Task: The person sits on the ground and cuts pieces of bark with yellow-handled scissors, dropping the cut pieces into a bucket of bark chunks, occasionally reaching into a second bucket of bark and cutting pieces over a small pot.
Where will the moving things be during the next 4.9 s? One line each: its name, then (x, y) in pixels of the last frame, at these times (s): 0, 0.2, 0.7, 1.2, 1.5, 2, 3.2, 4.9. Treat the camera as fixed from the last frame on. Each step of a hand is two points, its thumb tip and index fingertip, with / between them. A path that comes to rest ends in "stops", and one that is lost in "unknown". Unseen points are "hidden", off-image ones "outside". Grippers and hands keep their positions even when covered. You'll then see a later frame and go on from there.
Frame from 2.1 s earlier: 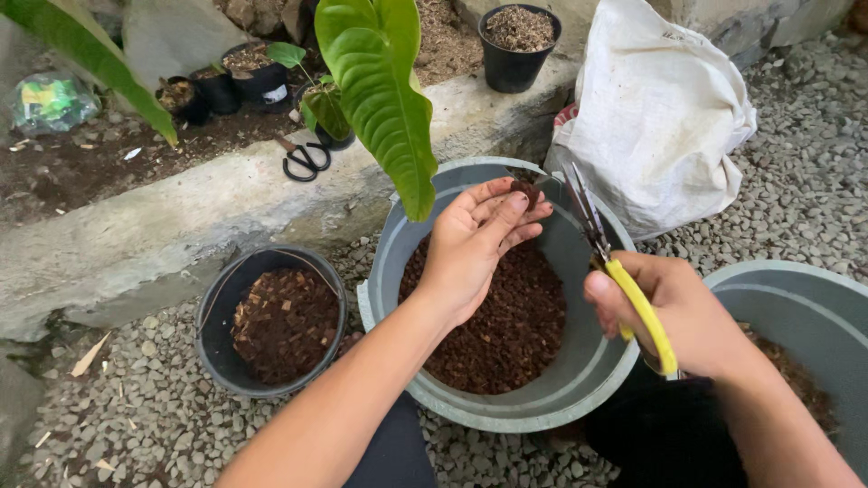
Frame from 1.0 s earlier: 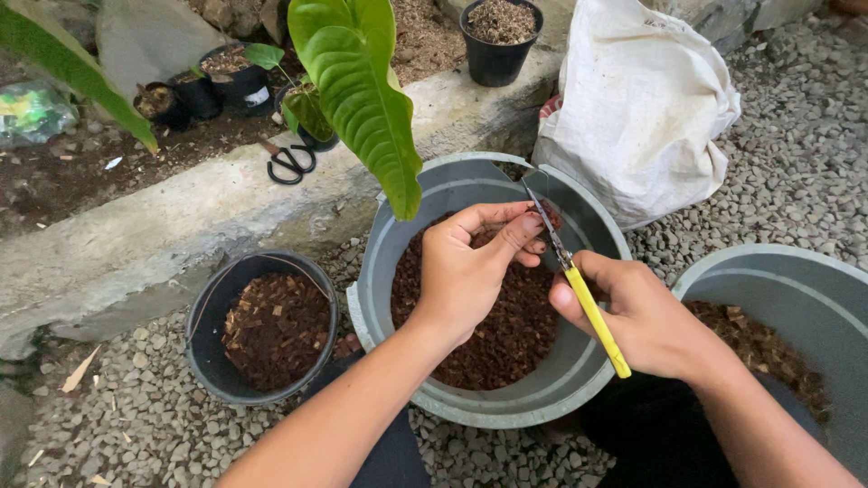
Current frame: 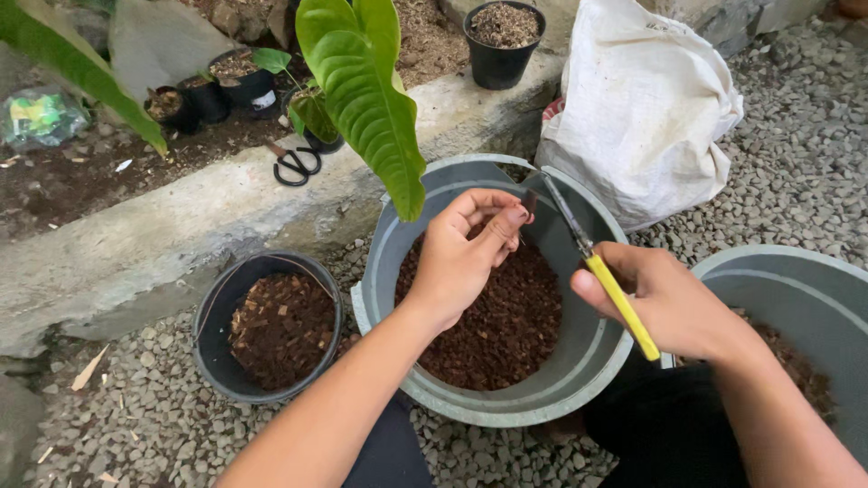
yellow-handled scissors: (597, 266) (578, 276) (566, 274) (549, 286) (546, 292) (540, 298) (550, 284) hidden
reddish-brown bark piece: (526, 206) (538, 223) (543, 235) (528, 249) (522, 259) (519, 269) (503, 226) hidden
left hand: (517, 213)/(519, 206) (534, 224)/(534, 218) (536, 241)/(537, 233) (519, 249)/(522, 250) (520, 263)/(519, 264) (514, 269)/(517, 274) (494, 222)/(500, 222) unknown
right hand: (572, 281)/(604, 297) (558, 295)/(581, 303) (540, 284)/(566, 303) (527, 289)/(563, 332) (522, 294)/(540, 327) (518, 301)/(553, 343) (522, 293)/(558, 312) unknown

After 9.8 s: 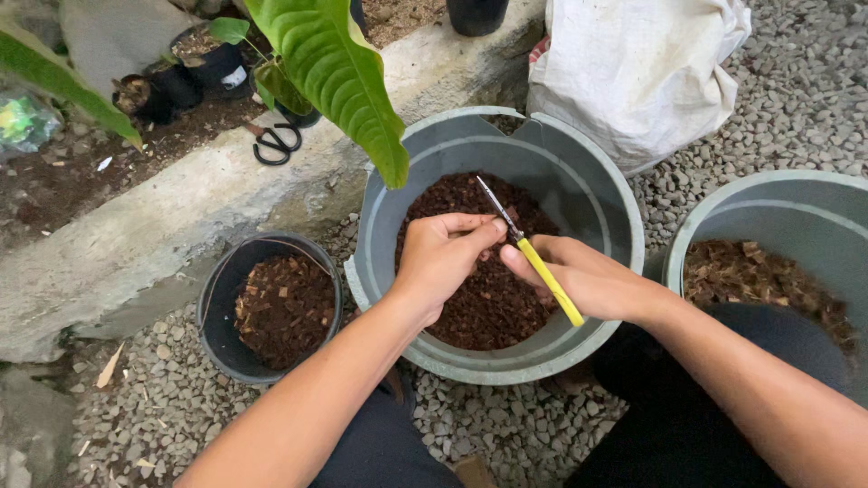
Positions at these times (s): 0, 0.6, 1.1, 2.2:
reddish-brown bark piece: (505, 221) (480, 196) (460, 176) (503, 195)
left hand: (499, 222)/(503, 223) (472, 224)/(472, 209) (443, 166)/(443, 142) (491, 201)/(496, 195)
right hand: (501, 249)/(532, 286) (505, 253)/(558, 290) (491, 267)/(532, 299) (500, 246)/(528, 268)

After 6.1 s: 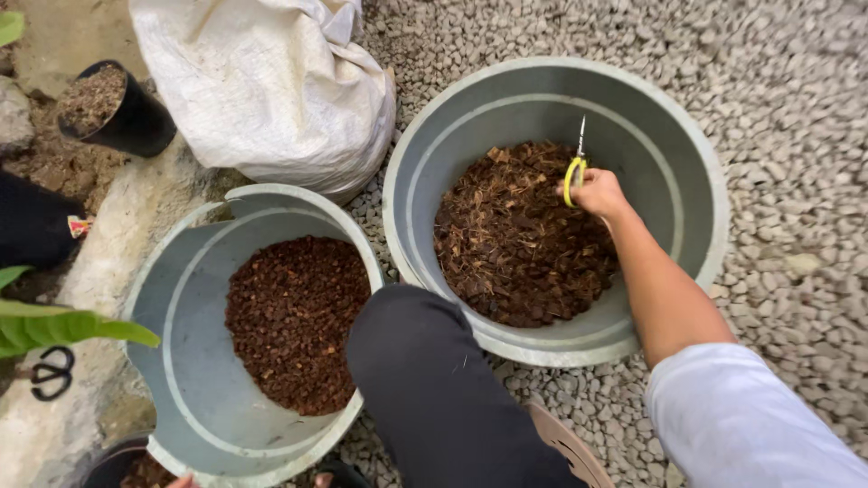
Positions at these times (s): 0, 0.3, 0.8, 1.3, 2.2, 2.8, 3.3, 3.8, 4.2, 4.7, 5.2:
yellow-handled scissors: (576, 165) (486, 120) (21, 356) (173, 383) (190, 402) (216, 376) (199, 402) (204, 415) (209, 422) (208, 419) (216, 413)
dark brown bark piece: hidden (466, 178) (74, 399) (89, 427) (111, 428) (98, 441) (112, 424) (139, 409) (119, 426) (126, 422) (130, 412)
left hand: (215, 460)/(207, 438) (185, 453)/(181, 416) (76, 407)/(65, 360) (88, 446)/(85, 412) (107, 446)/(112, 413) (94, 458)/(96, 427) (107, 443)/(108, 417) (144, 424)/(142, 403) (104, 445)/(116, 399) (112, 438)/(123, 397) (127, 427)/(130, 400)
right hand: (545, 185)/(555, 169) (461, 197)/(451, 146) (86, 408)/(48, 376) (190, 408)/(175, 370) (205, 424)/(193, 389) (217, 402)/(229, 378) (195, 441)/(212, 393) (190, 452)/(218, 422) (195, 449)/(235, 433) (199, 443)/(244, 441) (210, 437)/(254, 433)

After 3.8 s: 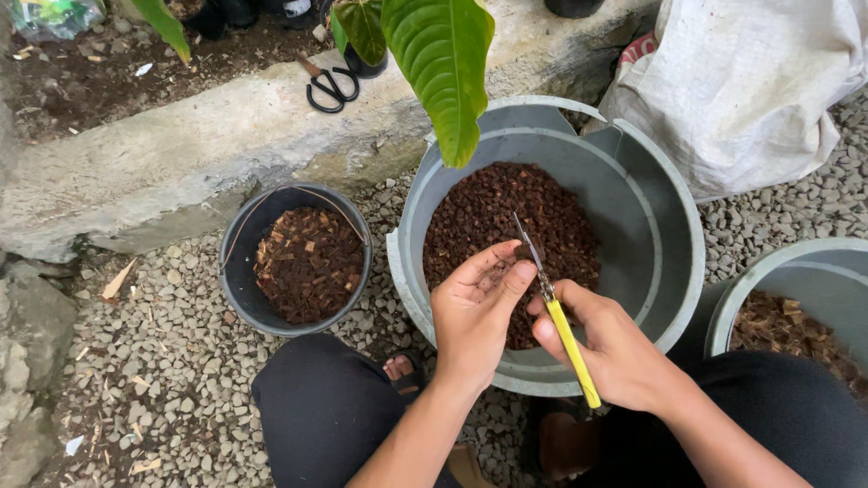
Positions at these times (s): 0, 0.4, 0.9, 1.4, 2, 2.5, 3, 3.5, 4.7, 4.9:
yellow-handled scissors: (555, 308) (549, 315) (540, 308) (554, 312) (554, 304) (555, 306) (547, 306) (575, 303) stops
dark brown bark piece: (525, 252) (520, 256) (507, 250) (493, 237) (511, 238) (517, 253) (509, 249) (512, 242) hidden hidden
left hand: (527, 271)/(520, 246) (513, 263)/(523, 228) (496, 254)/(514, 226) (486, 247)/(496, 225) (504, 254)/(508, 236) (518, 265)/(511, 244) (504, 256)/(522, 242) (500, 248)/(511, 236) (499, 256)/(491, 228) (481, 244)/(488, 218)
right hand: (533, 327)/(539, 315) (528, 325)/(549, 341) (520, 318)/(547, 353) (540, 326)/(565, 358) (535, 324)/(555, 319) (534, 325)/(561, 332) (530, 319)/(564, 356) (557, 311)/(582, 350) (550, 308)/(577, 317) (547, 318)/(580, 326)

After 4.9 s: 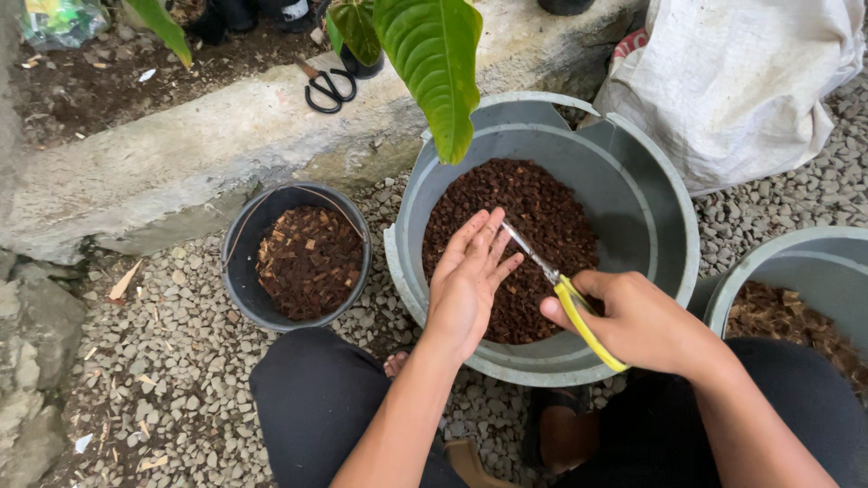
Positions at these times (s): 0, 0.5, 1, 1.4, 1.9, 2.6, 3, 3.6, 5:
yellow-handled scissors: (564, 289) (550, 304) (554, 295) (546, 291) (514, 291) outside (759, 419) (803, 411) (769, 383)
dark brown bark piece: hidden (478, 234) (502, 236) (501, 244) hidden hidden hidden hidden hidden
left hand: (475, 237)/(483, 212) (462, 230)/(474, 195) (501, 249)/(500, 231) (506, 258)/(500, 243) (461, 253)/(454, 241) (451, 290)/(445, 262) (447, 302)/(442, 276) (474, 294)/(478, 269) (491, 298)/(500, 270)
right hand: (540, 308)/(574, 316) (529, 323)/(565, 327) (529, 315)/(555, 306) (524, 312)/(560, 314) (496, 302)/(518, 314) outside/(867, 419) (730, 408)/(751, 430) (767, 395)/(767, 410) (748, 362)/(765, 391)

